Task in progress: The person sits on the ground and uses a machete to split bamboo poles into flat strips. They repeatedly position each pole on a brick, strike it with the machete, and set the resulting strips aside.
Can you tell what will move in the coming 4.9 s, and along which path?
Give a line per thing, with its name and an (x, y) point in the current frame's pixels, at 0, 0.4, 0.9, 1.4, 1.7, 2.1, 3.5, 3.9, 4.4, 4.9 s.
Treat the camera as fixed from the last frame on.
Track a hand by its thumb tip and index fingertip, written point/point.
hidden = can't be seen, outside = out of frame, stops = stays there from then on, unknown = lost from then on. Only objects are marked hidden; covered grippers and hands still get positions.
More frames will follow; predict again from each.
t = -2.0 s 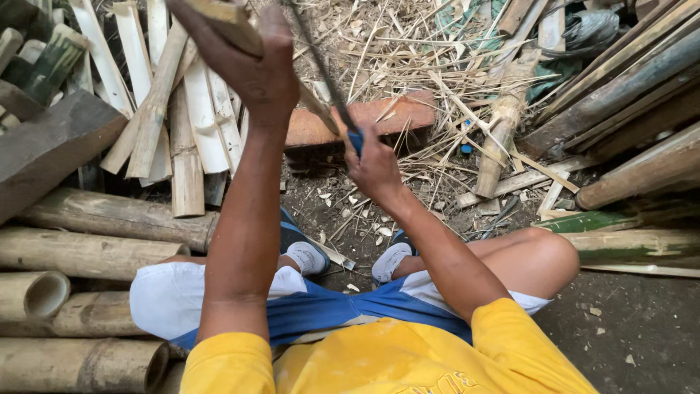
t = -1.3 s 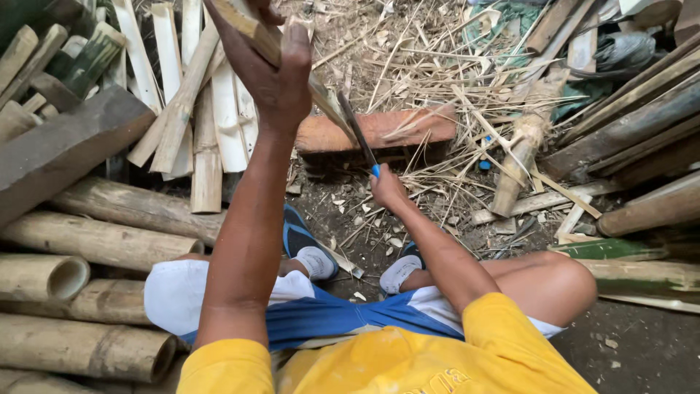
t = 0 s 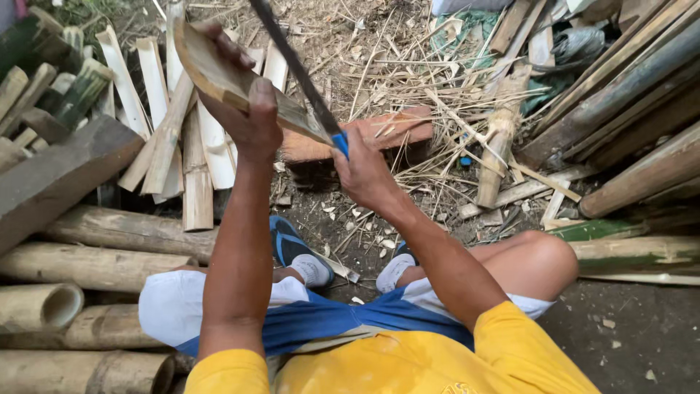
machete with blue handle: (306, 82) (305, 100) (328, 116) (345, 139) (350, 147) (322, 93) (310, 102) (349, 143) (358, 145) (309, 106)
wide split bamboo strip: (262, 98) (253, 78) (262, 83) (247, 99) (250, 79) (261, 71) (248, 75) (246, 73) (248, 82) (262, 68)
left hand: (269, 82)/(211, 33) (260, 60)/(200, 15) (268, 69)/(201, 23) (239, 81)/(192, 45) (182, 47)/(204, 21) (238, 27)/(250, 16) (190, 36)/(204, 17) (207, 48)/(207, 17) (203, 58)/(204, 32) (281, 43)/(173, 29)
right hand: (336, 148)/(342, 143) (334, 147)/(346, 140) (343, 156)/(353, 152) (359, 177)/(368, 171) (357, 179)/(364, 176) (343, 159)/(352, 154) (337, 166)/(344, 156) (358, 179)/(367, 177) (372, 184)/(378, 179) (327, 167)/(334, 153)

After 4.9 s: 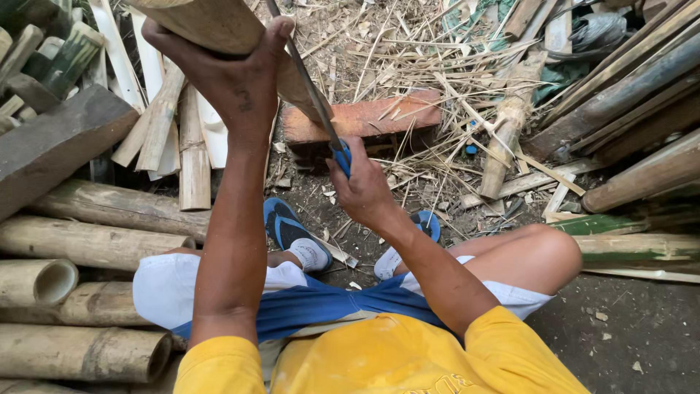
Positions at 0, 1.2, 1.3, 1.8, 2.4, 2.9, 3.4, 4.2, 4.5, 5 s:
machete with blue handle: (314, 96) (352, 136) (357, 133) (355, 83) (327, 97) (327, 98) (341, 95) (323, 78) (334, 110) (355, 126)
wide split bamboo strip: (268, 55) (231, 73) (235, 64) (234, 82) (218, 93) (220, 86) (225, 83) (238, 86) (233, 86) (238, 173)
left hand: (288, 30)/(176, 9) (291, 90)/(258, 58) (289, 83)/(264, 50) (309, 108)/(284, 84) (308, 109)/(281, 85) (314, 107)/(290, 84) (316, 98)/(291, 77) (318, 109)/(298, 90) (318, 108)/(306, 89) (292, 163)/(295, 175)
right hand: (330, 160)/(338, 145) (361, 182)/(366, 177) (365, 183)/(369, 176) (363, 130)/(366, 128) (346, 140)/(354, 132) (350, 144)/(359, 135) (349, 125)/(355, 126) (345, 120)/(352, 114) (353, 144)/(360, 142) (362, 168)/(373, 166)

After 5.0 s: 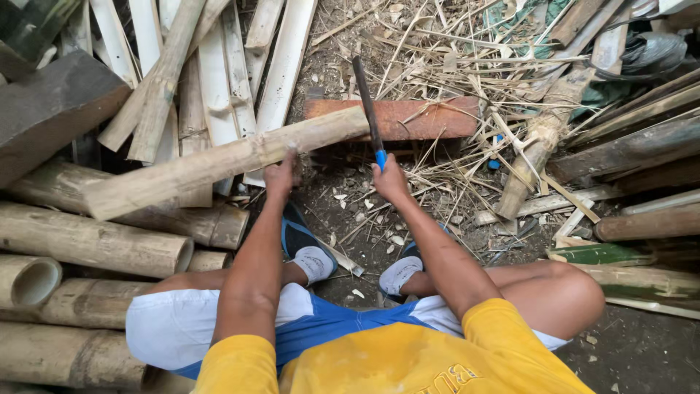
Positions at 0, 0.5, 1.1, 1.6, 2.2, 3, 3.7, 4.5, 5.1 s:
machete with blue handle: (370, 115) (376, 116) (377, 127) (347, 102) (364, 130) (370, 119) (327, 89) (359, 115) (366, 125)
wide split bamboo strip: (235, 159) (254, 153) (347, 58) (289, 69) (264, 104) (273, 93) (267, 112) (258, 92) (256, 81)
left hand: (296, 152)/(299, 164) (293, 151)/(296, 110) (359, 53)/outside (314, 58)/outside (294, 87)/(229, 37) (286, 86)/(229, 14) (299, 110)/(255, 47) (278, 92)/(220, 27) (255, 81)/(223, 6)
right hand: (373, 163)/(384, 162) (375, 168)/(384, 167) (381, 183)/(385, 175) (364, 182)/(373, 161) (366, 162)/(375, 158) (373, 174)/(381, 159) (349, 164)/(358, 147) (358, 150)/(369, 144) (371, 180)/(379, 172)

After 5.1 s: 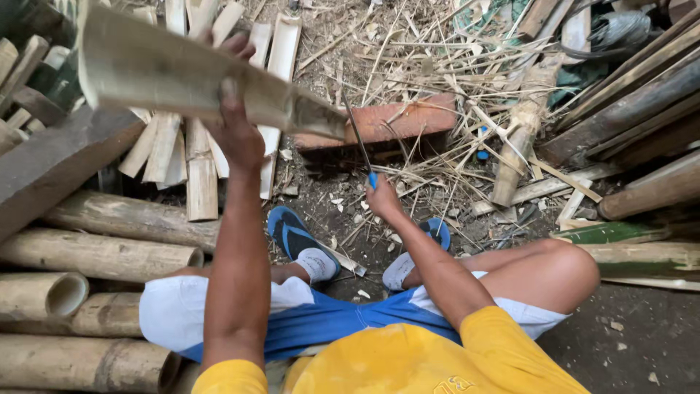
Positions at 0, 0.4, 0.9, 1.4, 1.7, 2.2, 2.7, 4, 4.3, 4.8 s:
machete with blue handle: (359, 137) (332, 85) (368, 135) (368, 128) (349, 113) (329, 94) (331, 99) (405, 50) (337, 93) (341, 102)
wide split bamboo strip: (235, 88) (265, 78) (252, 89) (236, 89) (272, 75) (274, 65) (263, 68) (230, 93) (230, 90) (239, 79)
left hand: (232, 85)/(208, 37) (222, 54)/(269, 32) (209, 59)/(247, 36) (204, 73)/(221, 43) (297, 69)/(199, 59) (295, 54)/(199, 43) (273, 44)/(183, 52) (318, 118)/(291, 91) (319, 118)/(296, 91) (329, 115)/(308, 90)
right hand: (368, 186)/(376, 179) (358, 158)/(364, 145) (382, 174)/(387, 167) (380, 173)/(387, 166) (358, 170)/(368, 162) (347, 162)/(354, 148) (348, 164)/(355, 150) (374, 108)/(378, 107) (360, 140)/(366, 135) (358, 147)/(369, 134)

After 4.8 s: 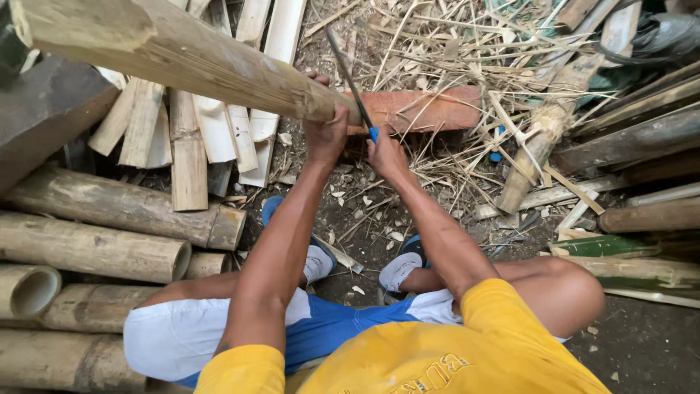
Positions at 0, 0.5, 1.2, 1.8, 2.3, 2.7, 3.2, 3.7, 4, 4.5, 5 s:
machete with blue handle: (351, 84) (366, 103) (359, 92) (373, 102) (388, 168) stops
wide split bamboo strip: (241, 74) (240, 72) (244, 77) (253, 74) (503, 112) (693, 293) (677, 310) (640, 274) stops
narrow split bamboo strip: (149, 96) (149, 96) (149, 96) (149, 96) (149, 96) (149, 96) (149, 96) (149, 96) (149, 96) (149, 96) (131, 70)
left hand: (341, 107)/(319, 76) (343, 105)/(319, 75) (342, 108)/(321, 79) (328, 110)/(306, 71) (479, 167)/(487, 140) (540, 251)/(561, 235) (502, 232)/(514, 219) (417, 191)/(423, 181) (339, 173)/(337, 159) (226, 145)/(211, 127) (213, 150)/(177, 139)
right hand: (367, 140)/(380, 126) (371, 129)/(384, 112) (375, 143)/(383, 132) (376, 157)/(382, 159) (417, 190)/(457, 174) (560, 250)/(594, 275) (600, 266)/(596, 287) (409, 180)/(410, 174) (350, 178)/(349, 174) (269, 167)/(270, 163) (253, 154)/(256, 152)

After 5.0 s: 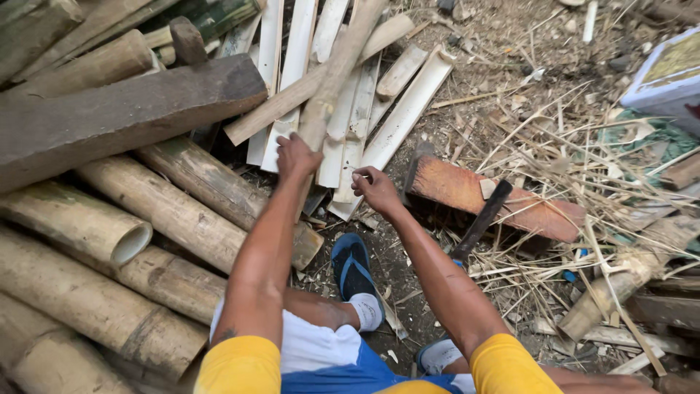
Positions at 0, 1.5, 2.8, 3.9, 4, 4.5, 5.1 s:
machete with blue handle: (479, 224) (455, 221) (535, 235) (508, 193) (554, 206) (501, 180) (463, 200)
narrow split bamboo strip: (334, 77) (491, 139) (534, 219) (514, 203) (512, 202) (510, 194) (518, 195)
left hand: (320, 159)/(293, 140) (518, 160)/(512, 115) (603, 191)/(577, 142) unknown
right hand: (355, 174)/(355, 174) (430, 248)/(444, 243) (509, 288)/(516, 273) (493, 251)/(494, 248) (517, 256)/(519, 250) (483, 234)/(496, 225) (459, 238)/(471, 232)

